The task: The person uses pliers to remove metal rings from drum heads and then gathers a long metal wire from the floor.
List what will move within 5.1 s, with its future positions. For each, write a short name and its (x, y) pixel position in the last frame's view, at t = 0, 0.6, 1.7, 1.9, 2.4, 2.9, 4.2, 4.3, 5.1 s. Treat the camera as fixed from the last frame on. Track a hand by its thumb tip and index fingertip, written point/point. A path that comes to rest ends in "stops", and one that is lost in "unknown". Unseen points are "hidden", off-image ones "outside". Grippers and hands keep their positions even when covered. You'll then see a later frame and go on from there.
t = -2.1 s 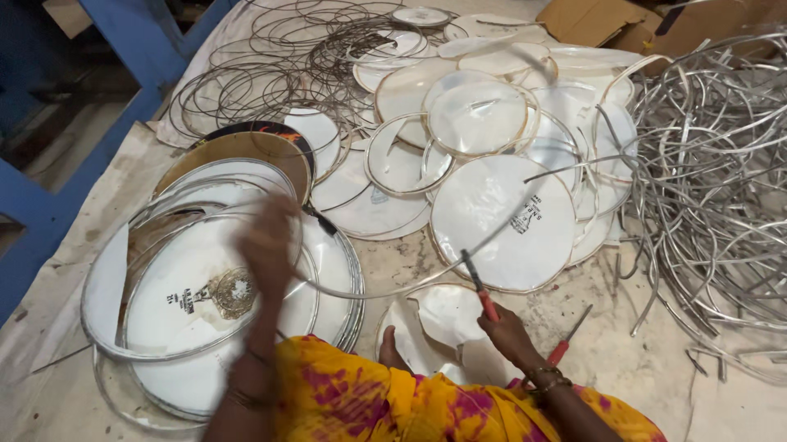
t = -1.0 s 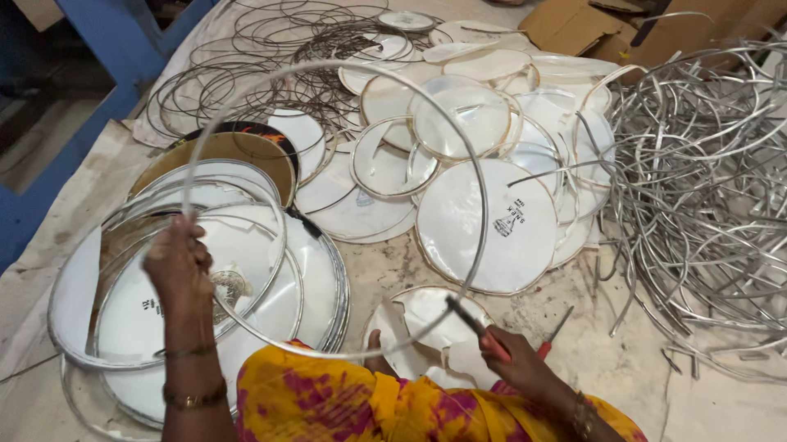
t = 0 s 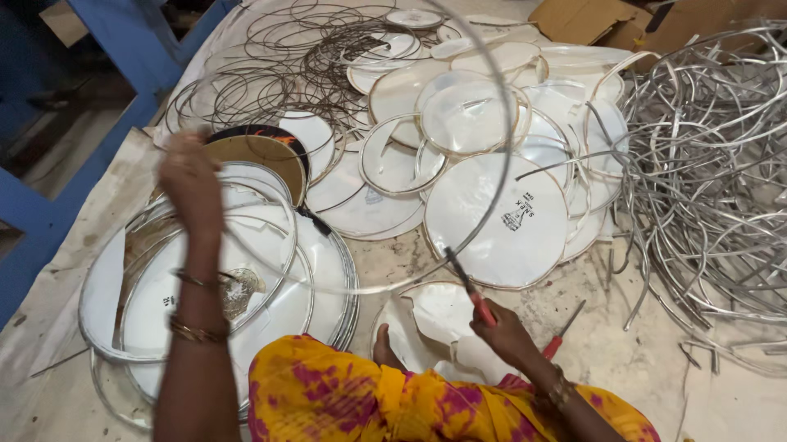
red-handled pliers: (472, 290) (413, 388) (479, 294) (477, 294) (435, 309) (469, 337) (480, 307) (478, 303) (485, 340)
silver metal drum head ring: (354, 141) (447, 302) (547, 317) (502, 275) (319, 219) (471, 277) (505, 269) (477, 254) (483, 287)
left hand: (192, 149)/(208, 144) (409, 324)/(429, 327) (534, 404)/(539, 392) (455, 338)/(460, 324) (215, 225)/(228, 227) (401, 297)/(406, 297) (447, 267)/(459, 265) (401, 245)/(413, 239) (401, 305)/(402, 306)
right hand: (472, 324)/(480, 323) (423, 400)/(410, 365) (481, 319)/(490, 329) (474, 315)/(482, 324) (441, 334)/(442, 324) (461, 329)/(466, 338) (480, 332)/(487, 343) (478, 331)/(484, 341) (469, 331)/(467, 337)

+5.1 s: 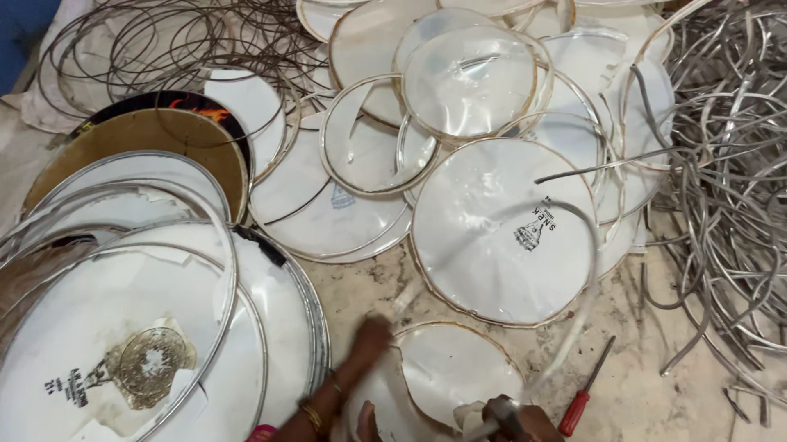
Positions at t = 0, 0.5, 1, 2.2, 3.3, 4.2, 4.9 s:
red-handled pliers: (507, 420) (520, 400) (467, 356) (483, 415) (468, 342) (475, 343) (477, 430)
silver metal drum head ring: (492, 319) (415, 273) (418, 272) (421, 291) (349, 223) (367, 218) (500, 322)
left hand: (387, 328)/(387, 329) (271, 252)/(282, 256) (301, 324)/(324, 347) (342, 290)/(348, 292) (206, 282)/(220, 273) (235, 257)/(240, 239) (447, 352)/(438, 361)
right hand: (486, 409)/(482, 411) (498, 409)/(495, 401) (472, 387)/(481, 401) (488, 417)/(488, 420) (478, 384)/(484, 387) (476, 384)/(483, 383) (484, 429)/(480, 425)

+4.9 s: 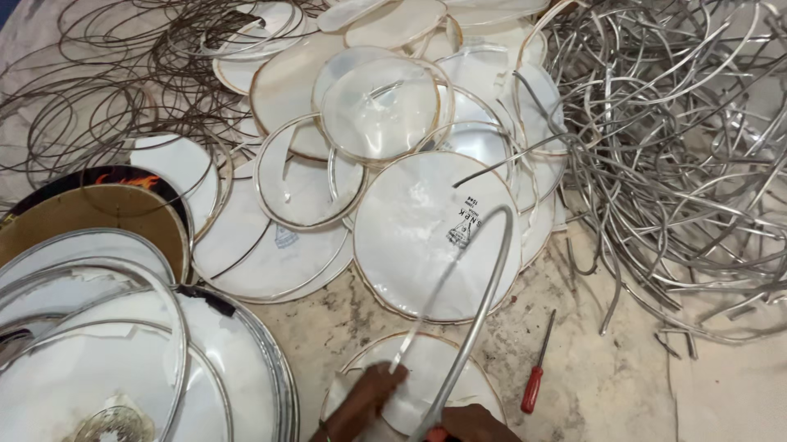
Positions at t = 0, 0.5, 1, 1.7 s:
red-handled pliers: (434, 433) (450, 359) (425, 361) (417, 360)
silver metal drum head ring: (445, 325) (308, 265) (405, 317) (281, 265)
left hand: (404, 366)/(399, 377) (147, 308)/(170, 311) (372, 400)/(354, 381) (144, 324)/(155, 315)
right hand: (439, 430)/(437, 428) (449, 395)/(452, 389) (435, 397)/(444, 404) (428, 399)/(435, 400)

